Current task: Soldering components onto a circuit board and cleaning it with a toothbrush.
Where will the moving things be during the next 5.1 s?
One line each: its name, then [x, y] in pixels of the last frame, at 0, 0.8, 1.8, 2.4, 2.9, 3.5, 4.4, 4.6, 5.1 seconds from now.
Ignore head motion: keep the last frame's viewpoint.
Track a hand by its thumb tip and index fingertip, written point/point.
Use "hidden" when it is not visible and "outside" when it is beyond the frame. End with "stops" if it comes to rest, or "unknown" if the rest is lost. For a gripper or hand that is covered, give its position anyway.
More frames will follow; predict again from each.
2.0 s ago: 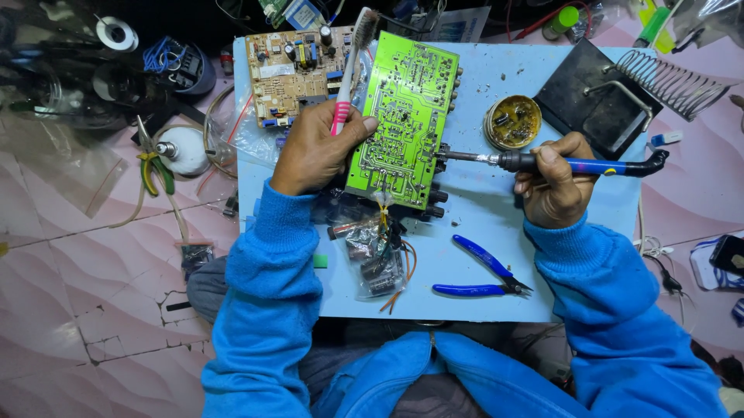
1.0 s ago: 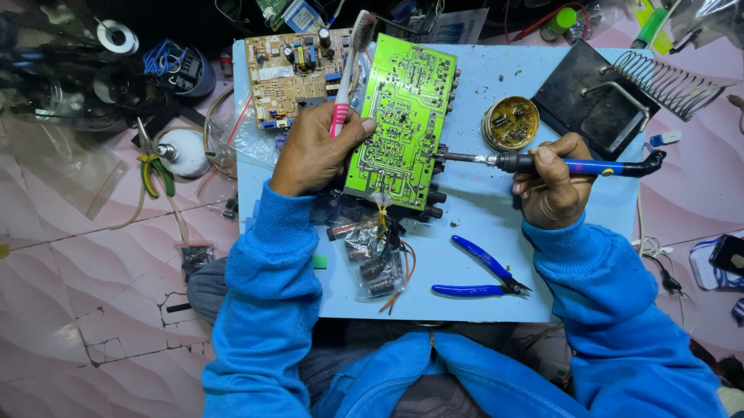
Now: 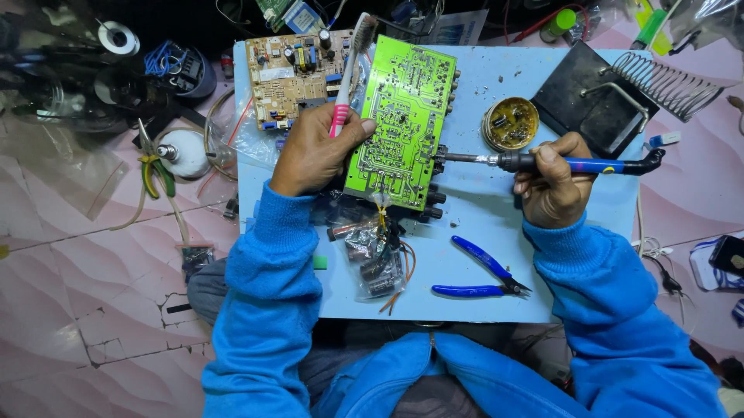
pink and white toothbrush: [345, 81] [346, 81] [347, 82] [347, 82] [347, 82] [354, 87] [408, 110] [421, 120] [380, 100]
blue soldering iron: [549, 164] [547, 164] [553, 160] [556, 156] [578, 156] [582, 153] [586, 140] [585, 142] [564, 156]
left hand: [369, 125]/[358, 137] [370, 126]/[359, 138] [370, 125]/[359, 137] [370, 126]/[359, 139] [370, 127]/[359, 140] [374, 121]/[357, 138] [398, 127]/[398, 92] [412, 136]/[414, 99] [369, 124]/[345, 123]
right hand: [550, 151]/[545, 158] [547, 150]/[544, 158] [567, 144]/[556, 152] [572, 139]/[560, 148] [579, 148]/[596, 145] [593, 147]/[601, 142] [618, 130]/[603, 140] [611, 131]/[600, 137] [579, 145]/[571, 148]

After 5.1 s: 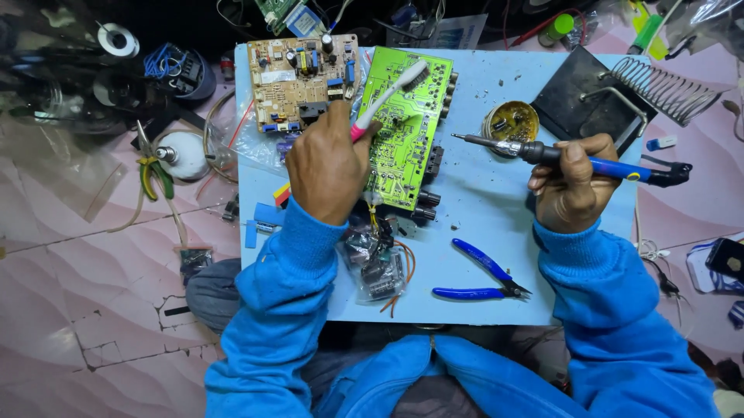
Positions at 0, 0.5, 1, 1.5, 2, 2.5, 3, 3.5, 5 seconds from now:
green circuit board: [402, 128] [408, 127] [406, 125] [412, 123] [403, 123] [417, 119] [421, 119] [399, 118] [402, 117]
pink and white toothbrush: [381, 101] [374, 98] [361, 93] [354, 86] [351, 84] [352, 82] [354, 83] [338, 74] [343, 74]
blue soldering iron: [564, 158] [559, 157] [556, 154] [557, 158] [549, 162] [556, 163] [555, 166] [544, 161] [546, 156]
left hand: [370, 125]/[347, 123] [398, 145]/[355, 127] [398, 145]/[372, 125] [392, 146]/[369, 116] [391, 141]/[368, 114] [392, 141]/[374, 109] [393, 145]/[374, 114] [385, 133]/[359, 111] [371, 118]/[365, 123]
right hand: [579, 147]/[570, 150] [574, 144]/[566, 147] [569, 143]/[563, 145] [569, 148]/[562, 150] [562, 153]/[557, 156] [575, 153]/[569, 154] [571, 156]/[566, 156] [554, 152]/[556, 155] [561, 146]/[557, 150]

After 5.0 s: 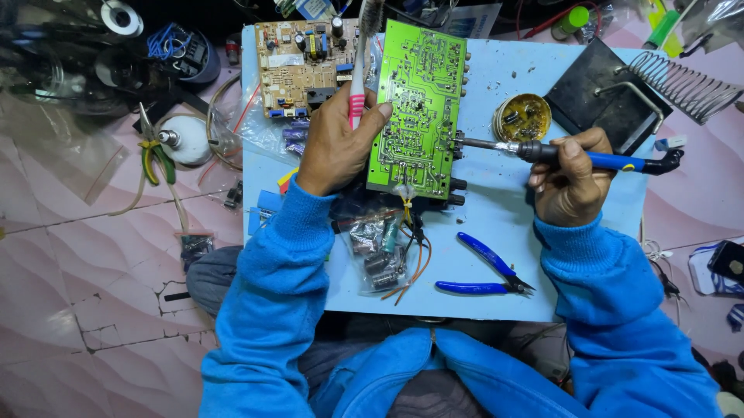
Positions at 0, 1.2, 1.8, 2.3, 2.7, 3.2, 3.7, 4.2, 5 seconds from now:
left hand: [386, 109]/[379, 115] [391, 105]/[383, 113] [387, 108]/[380, 117] [387, 107]/[380, 113] [388, 118]/[374, 100] [386, 119]/[373, 92] [387, 120]/[374, 88] stops
right hand: [575, 144]/[571, 148] [557, 150]/[551, 152] [589, 137]/[579, 142] [591, 135]/[580, 141] [587, 134]/[576, 139] [584, 135]/[574, 140] [579, 139]/[571, 145] [552, 152]/[548, 150] [547, 153]/[547, 152]

